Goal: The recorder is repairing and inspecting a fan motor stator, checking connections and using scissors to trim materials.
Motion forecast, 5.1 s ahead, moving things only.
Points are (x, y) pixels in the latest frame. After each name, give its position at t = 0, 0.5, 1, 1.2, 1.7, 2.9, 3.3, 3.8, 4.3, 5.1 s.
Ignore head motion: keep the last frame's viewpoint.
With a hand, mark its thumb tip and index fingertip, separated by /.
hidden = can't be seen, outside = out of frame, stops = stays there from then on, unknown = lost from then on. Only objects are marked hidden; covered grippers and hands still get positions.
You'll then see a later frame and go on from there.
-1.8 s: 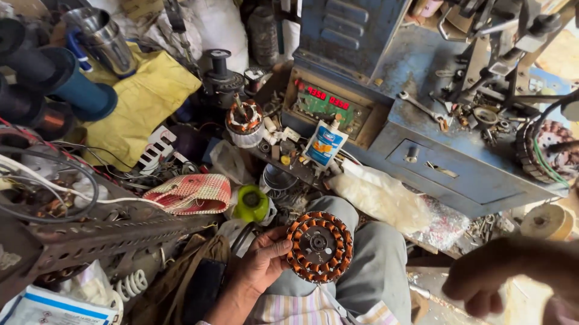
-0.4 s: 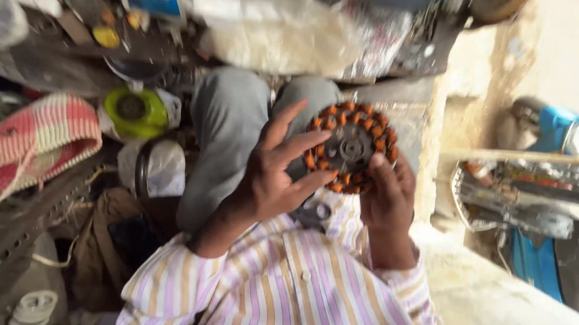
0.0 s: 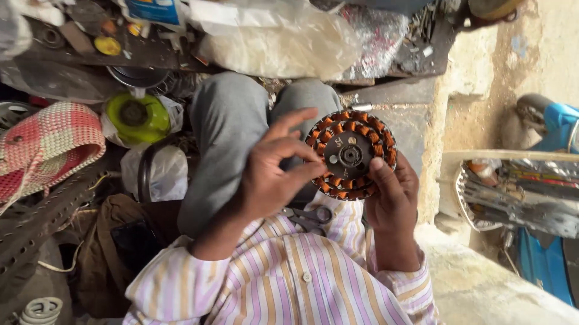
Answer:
copper-wound fan stator disc: (350, 155) (354, 187) (352, 165) (347, 165) (344, 169) (344, 175) (346, 170) (344, 174) stops
left hand: (322, 173)/(317, 165) (341, 243)/(356, 132) (360, 221)/(335, 137) (347, 187)/(359, 142) (355, 177)/(385, 143) (339, 163)/(362, 129) (350, 173)/(349, 168) (355, 159)/(348, 159) (362, 173)/(355, 165) (352, 162)/(350, 145)
right hand: (380, 160)/(370, 145) (371, 153)/(348, 153) (401, 155)/(351, 129) (397, 150)/(346, 130) (390, 153)/(339, 133) (386, 159)/(338, 130) (383, 162)/(339, 129) (379, 162)/(338, 131) (375, 161)/(340, 136) (378, 159)/(335, 131)

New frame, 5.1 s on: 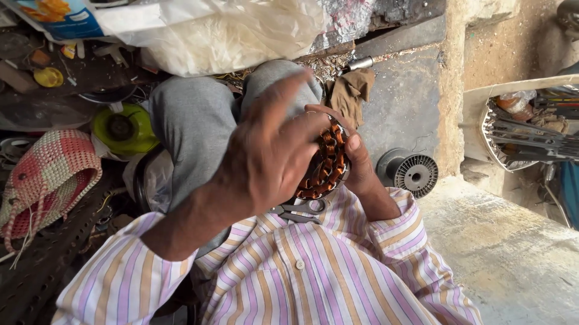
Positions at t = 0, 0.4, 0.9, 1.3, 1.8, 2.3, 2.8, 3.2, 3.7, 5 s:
copper-wound fan stator disc: (320, 158) (321, 160) (322, 159) (321, 159) (318, 157) (320, 157) (319, 159) (316, 157) (319, 158) (314, 172)
left hand: (322, 149)/(319, 128) (329, 160)/(318, 151) (325, 163)/(322, 155) (322, 168)/(322, 156) (319, 164)/(304, 160) (318, 164)/(322, 151) (327, 174)/(325, 164) (311, 153)/(309, 141) (334, 175)/(332, 163) (332, 165)/(331, 162)
right hand: (357, 138)/(314, 108) (357, 141)/(313, 111) (357, 139)/(319, 109) (356, 139)/(319, 113) (354, 141)/(317, 111) (357, 141)/(318, 112) (359, 141)/(315, 113) (359, 143)/(316, 111) (361, 138)/(324, 115) (368, 164)/(317, 123)

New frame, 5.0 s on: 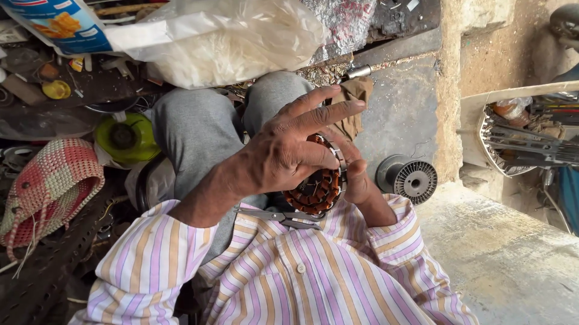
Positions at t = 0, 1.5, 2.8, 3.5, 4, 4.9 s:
copper-wound fan stator disc: (315, 175) (324, 168) (254, 139) (247, 134) stops
left hand: (332, 168)/(332, 165) (315, 229)/(269, 144) (185, 164)/(179, 139) (259, 194)/(249, 167) (204, 144)/(242, 168) (200, 178)/(239, 186)
right hand: (368, 166)/(318, 127) (401, 115)/(309, 112) (269, 154)/(267, 126) (280, 193)/(273, 151) (287, 186)/(294, 142) (273, 189)/(277, 142)

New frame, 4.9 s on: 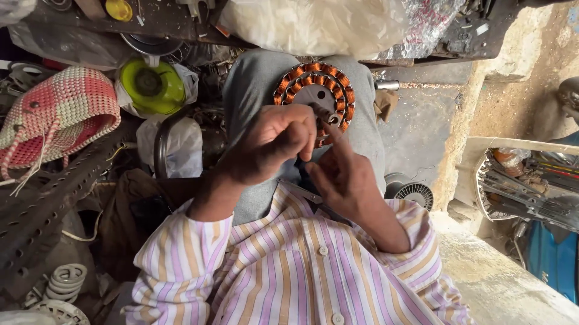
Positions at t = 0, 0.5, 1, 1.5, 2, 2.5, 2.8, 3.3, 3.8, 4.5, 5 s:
left hand: (285, 132)/(296, 154) (220, 102)/(269, 145) (261, 109)/(300, 141) (215, 104)/(271, 148) (256, 111)/(300, 142) (228, 116)/(278, 153) (190, 117)/(253, 145) (233, 135)/(272, 148) (229, 133)/(258, 146) (276, 120)/(304, 151) (243, 131)/(277, 161)
right hand: (313, 168)/(330, 122) (318, 194)/(318, 142) (316, 162)/(321, 128) (330, 193)/(320, 149) (321, 166)/(332, 120) (325, 201)/(315, 160) (336, 143)/(338, 115) (320, 119)/(333, 99) (330, 122)/(333, 119) (317, 156)/(320, 127) (329, 180)/(325, 147)

